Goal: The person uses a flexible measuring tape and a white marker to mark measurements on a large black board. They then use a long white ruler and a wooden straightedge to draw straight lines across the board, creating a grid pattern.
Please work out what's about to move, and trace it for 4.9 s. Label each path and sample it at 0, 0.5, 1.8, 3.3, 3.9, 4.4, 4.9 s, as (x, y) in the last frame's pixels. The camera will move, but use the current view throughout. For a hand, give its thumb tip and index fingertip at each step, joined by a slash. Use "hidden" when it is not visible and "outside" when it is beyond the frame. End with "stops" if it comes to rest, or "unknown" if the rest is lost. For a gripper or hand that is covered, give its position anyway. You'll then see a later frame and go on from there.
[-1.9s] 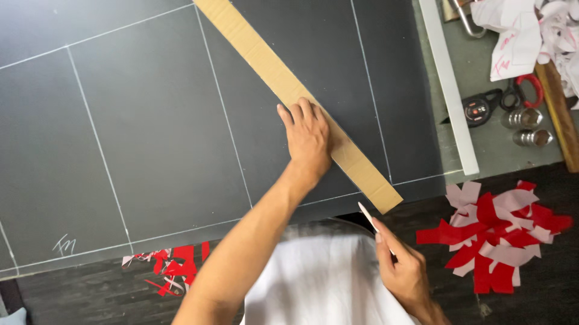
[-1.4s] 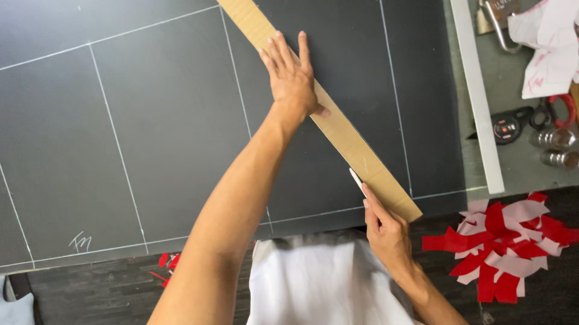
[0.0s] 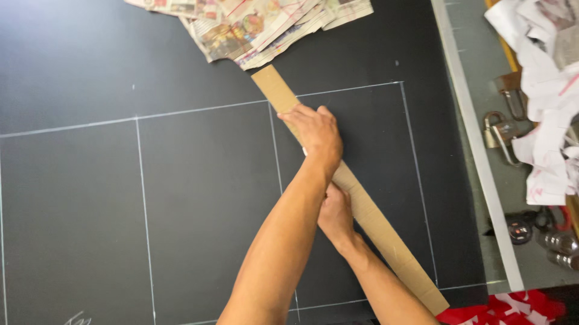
brown cardboard straightedge strip: (348, 185) (347, 181) (371, 174) (366, 162) (373, 169) (361, 158) (375, 165)
white marking pencil: (306, 153) (292, 125) (477, 263) (459, 262) (457, 260) (458, 263) (459, 257)
left hand: (326, 132)/(313, 117) (333, 144)/(321, 115) (346, 162)/(328, 131) (364, 181)/(331, 122) (362, 181)/(329, 123) (362, 181)/(329, 124) (380, 199)/(341, 129)
right hand: (309, 190)/(314, 188) (294, 140)/(295, 124) (449, 292)/(469, 271) (440, 290)/(451, 268) (440, 289)/(451, 269) (442, 290)/(451, 269) (444, 286)/(453, 264)

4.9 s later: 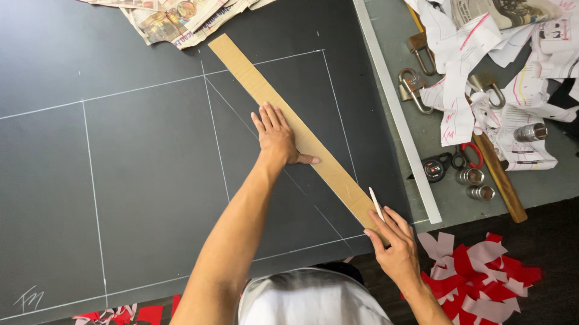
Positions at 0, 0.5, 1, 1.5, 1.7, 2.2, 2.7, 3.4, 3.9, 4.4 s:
brown cardboard straightedge strip: (302, 135) (303, 137) (295, 124) (300, 130) (303, 131) (305, 131) (320, 124) stops
white marking pencil: (376, 204) (381, 186) (332, 149) (265, 72) (276, 81) (384, 191) (403, 194) stops
left hand: (314, 167)/(274, 109) (318, 173)/(275, 110) (317, 171)/(277, 109) (313, 170)/(280, 110) (316, 171)/(283, 111) (323, 171)/(281, 109) (333, 154)/(294, 99) (328, 145)/(293, 101) stops
right hand: (367, 231)/(371, 211) (379, 210)/(376, 191) (343, 160)/(337, 146) (276, 80)/(271, 73) (285, 87)/(279, 81) (399, 216)/(392, 198) (385, 227)/(396, 202) (386, 224)/(397, 199) stops

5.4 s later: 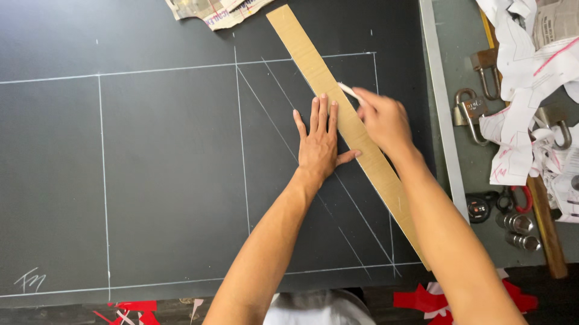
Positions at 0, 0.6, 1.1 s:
white marking pencil: (351, 93) (430, 173) (482, 169)
right hand: (364, 100)/(357, 89) (436, 194)/(430, 177) (481, 201)/(475, 177)

